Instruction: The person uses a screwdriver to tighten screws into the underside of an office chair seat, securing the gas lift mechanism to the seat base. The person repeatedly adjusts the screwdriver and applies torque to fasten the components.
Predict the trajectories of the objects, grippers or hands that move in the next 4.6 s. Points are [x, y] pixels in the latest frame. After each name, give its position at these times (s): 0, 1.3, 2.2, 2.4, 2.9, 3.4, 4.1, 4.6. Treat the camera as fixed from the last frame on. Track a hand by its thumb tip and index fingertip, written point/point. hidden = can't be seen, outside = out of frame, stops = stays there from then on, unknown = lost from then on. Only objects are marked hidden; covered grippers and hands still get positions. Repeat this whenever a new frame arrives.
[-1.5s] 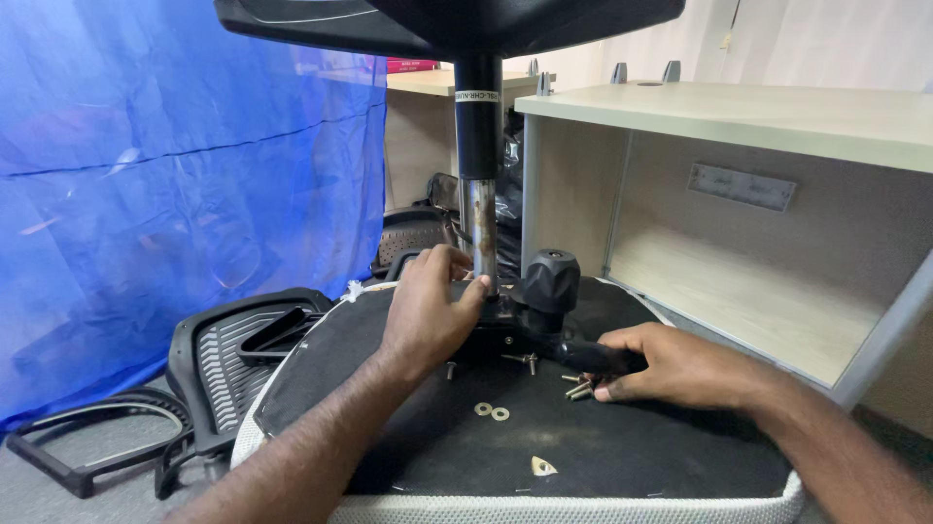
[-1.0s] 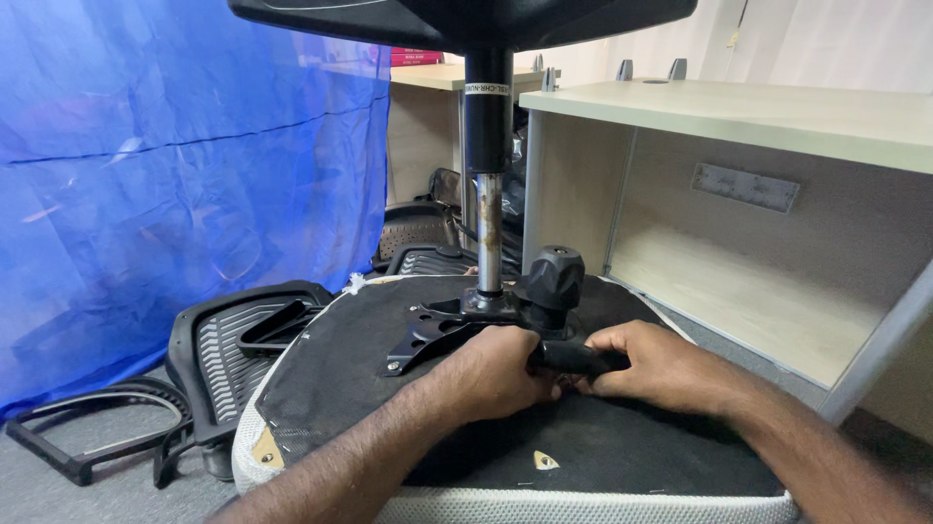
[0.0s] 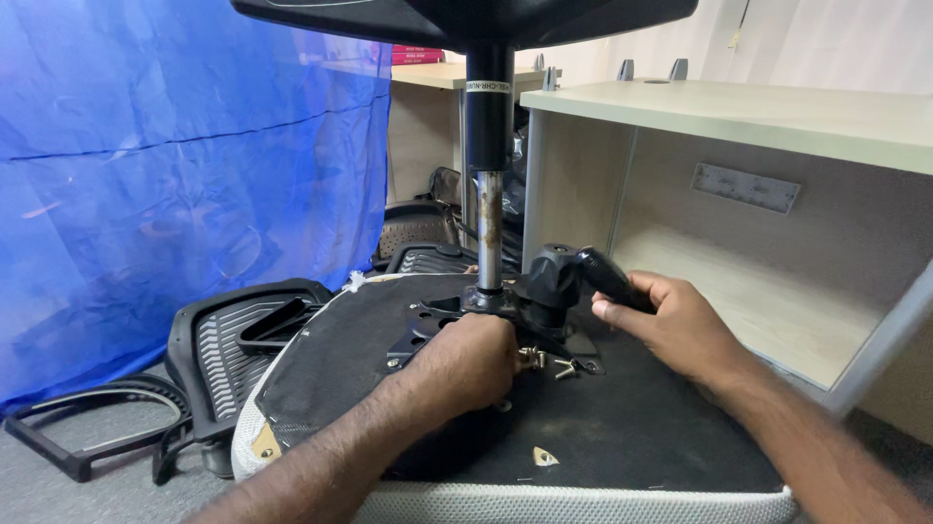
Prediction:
black-handled screwdriver: [598, 272] [664, 196] [637, 234] [634, 237] [628, 246] [625, 244] stops
metal screw: hidden [599, 311] hidden hidden [601, 350] stops
left hand: [507, 366]/[502, 376] [595, 323]/[605, 310] [604, 349]/[602, 327] stops
right hand: [599, 308]/[598, 305] [663, 171]/[723, 90] [630, 201]/[665, 127] [626, 206]/[659, 131] [618, 218]/[650, 148] [612, 220]/[642, 142] [613, 216]/[645, 148] [623, 215]/[633, 147]

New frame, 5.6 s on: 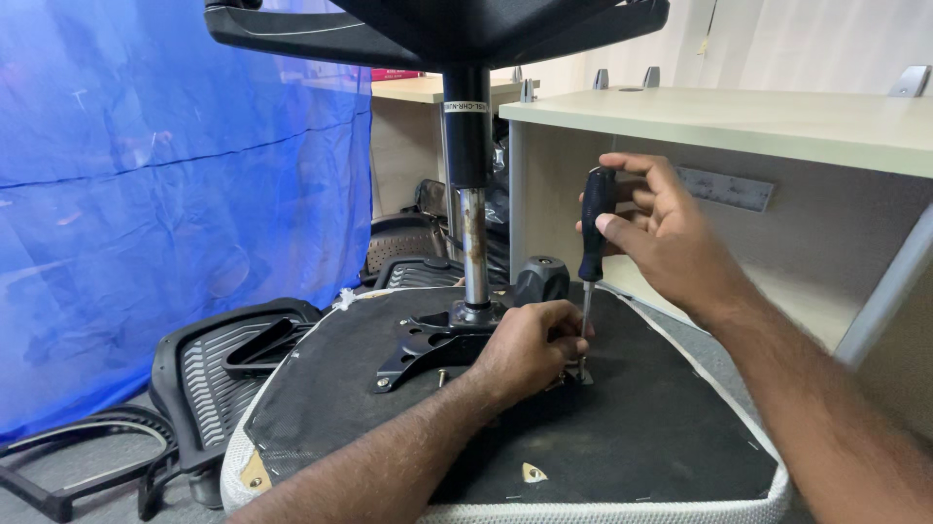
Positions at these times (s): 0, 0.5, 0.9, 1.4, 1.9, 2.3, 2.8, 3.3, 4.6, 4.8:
left hand: [585, 346]/[583, 338] [578, 347]/[586, 340] [582, 344]/[585, 337] [591, 337]/[585, 329] [589, 325]/[581, 310] [629, 263]/[594, 192] [583, 244]/[552, 207] [579, 243]/[605, 244] [570, 258]/[558, 224] [567, 251]/[569, 225]
right hand: [602, 218]/[603, 158] [609, 224]/[607, 161] [590, 232]/[607, 166] [589, 233]/[602, 171] [594, 229]/[598, 165] [584, 232]/[605, 163] [616, 214]/[624, 156] [615, 228]/[607, 156] [618, 214]/[630, 166] [615, 222]/[614, 165]

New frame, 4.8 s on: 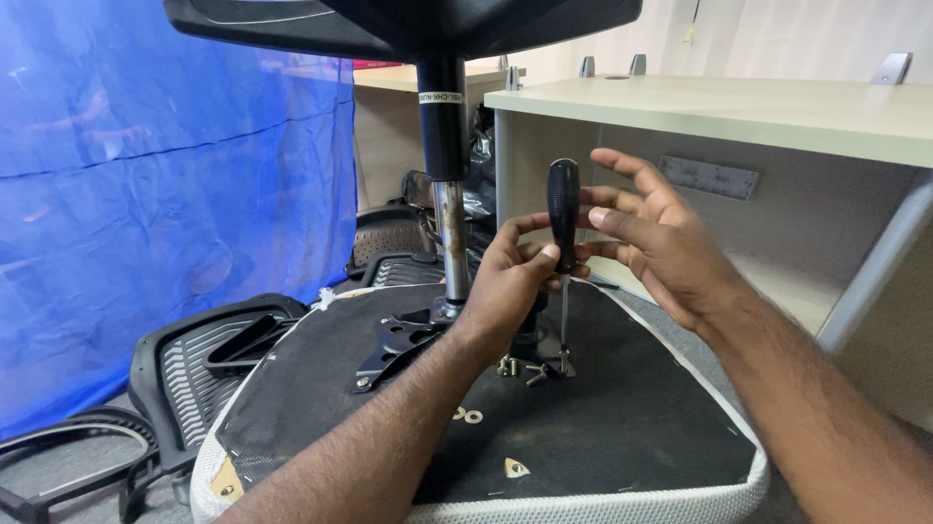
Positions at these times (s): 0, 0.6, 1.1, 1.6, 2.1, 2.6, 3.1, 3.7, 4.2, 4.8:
left hand: [550, 246]/[552, 220] [571, 248]/[550, 208] [582, 263]/[547, 197] [551, 251]/[539, 210] [551, 252]/[536, 206] [583, 267]/[529, 192] [579, 269]/[533, 197] [570, 261]/[568, 241] [568, 255]/[578, 244] [597, 274]/[548, 188]
right hand: [596, 217]/[596, 158] [573, 234]/[587, 159] [559, 245]/[590, 165] [599, 205]/[615, 144] [586, 219]/[591, 154] [567, 232]/[574, 188] [562, 237]/[571, 213] [601, 209]/[608, 166] [594, 220]/[585, 155] [566, 227]/[582, 160]

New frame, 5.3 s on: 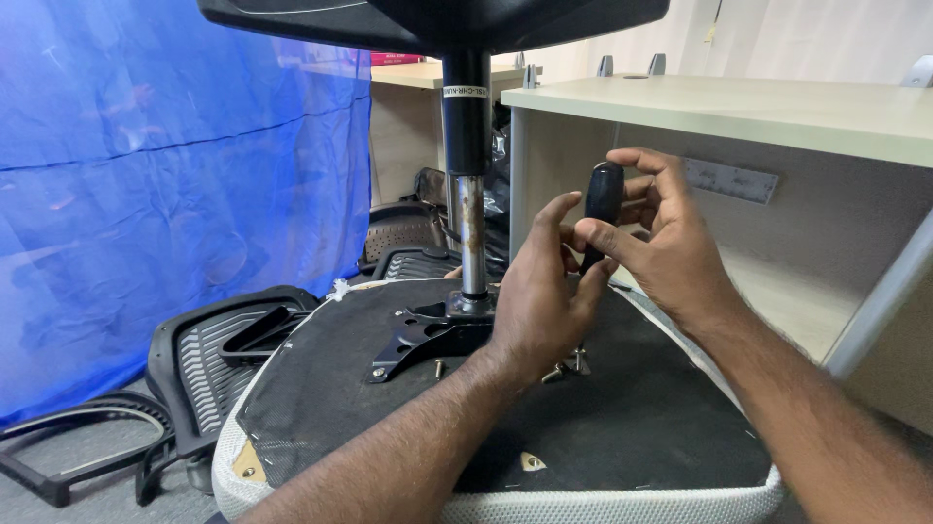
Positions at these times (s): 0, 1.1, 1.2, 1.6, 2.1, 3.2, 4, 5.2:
left hand: [608, 264]/[572, 191] [571, 252]/[576, 222] [575, 250]/[581, 218] [586, 262]/[571, 226] [614, 269]/[574, 200] [588, 258]/[584, 220] [601, 262]/[574, 211] [585, 256]/[567, 216]
right hand: [581, 230]/[612, 161] [607, 231]/[605, 161] [610, 231]/[612, 162] [595, 232]/[604, 182] [589, 233]/[600, 202] [616, 213]/[624, 171] [593, 235]/[594, 194] [617, 212]/[621, 183]

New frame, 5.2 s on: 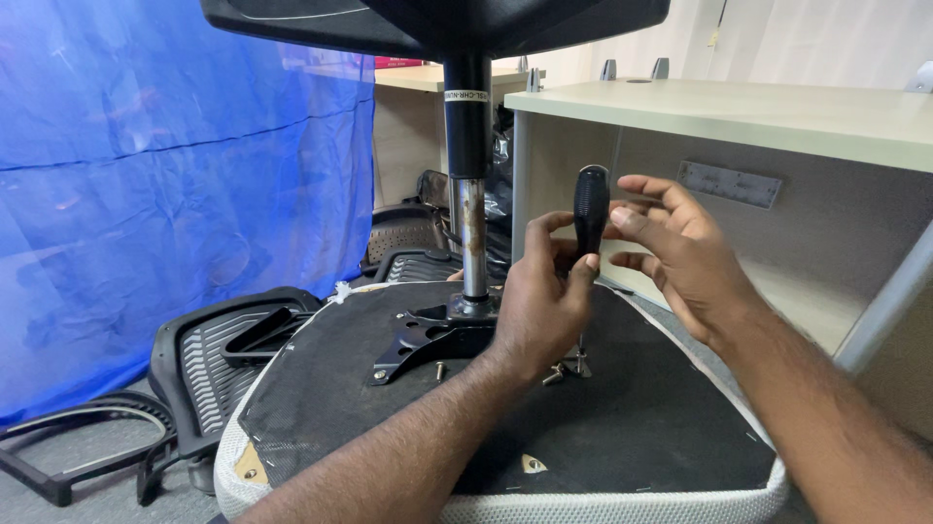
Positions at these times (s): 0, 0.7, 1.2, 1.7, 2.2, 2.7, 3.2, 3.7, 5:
left hand: [587, 258]/[569, 219] [585, 257]/[574, 221] [610, 269]/[570, 209] [609, 271]/[571, 209] [588, 260]/[563, 214] [577, 261]/[564, 215] [573, 266]/[561, 218] [600, 278]/[559, 213] [583, 271]/[566, 219]
right hand: [619, 215]/[623, 186] [609, 229]/[601, 189] [595, 237]/[600, 205] [591, 240]/[599, 211] [610, 225]/[615, 171] [608, 226]/[606, 165] [598, 240]/[608, 168] [587, 240]/[613, 171] [607, 235]/[611, 159]

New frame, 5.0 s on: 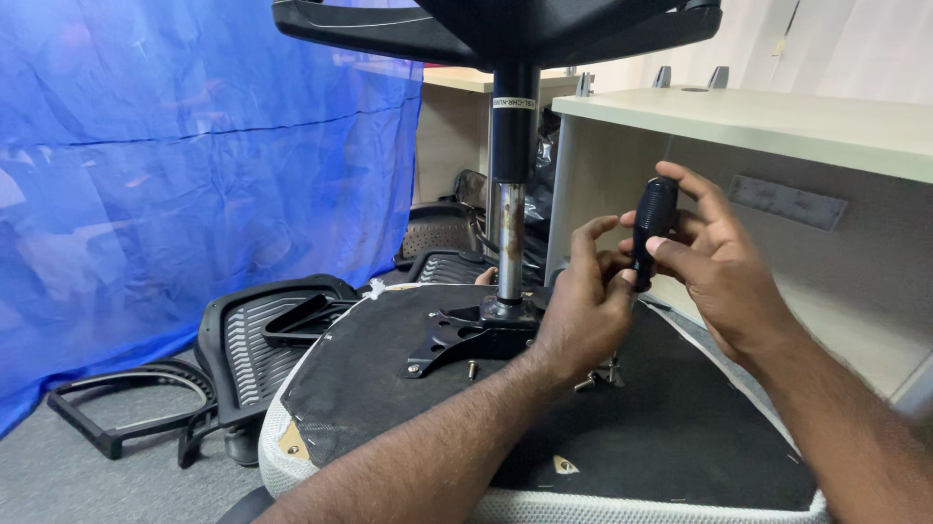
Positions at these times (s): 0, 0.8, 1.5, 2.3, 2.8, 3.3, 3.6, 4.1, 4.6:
left hand: [626, 277]/[611, 224] [646, 288]/[607, 224] [635, 271]/[610, 230] [655, 277]/[614, 223] [653, 275]/[615, 229] [634, 270]/[609, 230] [617, 269]/[609, 236] [647, 273]/[616, 232] [653, 280]/[616, 214]
right hand: [654, 243]/[664, 167] [628, 254]/[675, 177] [676, 225]/[702, 160] [645, 244]/[671, 174] [647, 238]/[666, 178] [663, 234]/[687, 155] [660, 237]/[681, 159] [645, 242]/[658, 173] [635, 245]/[663, 181]

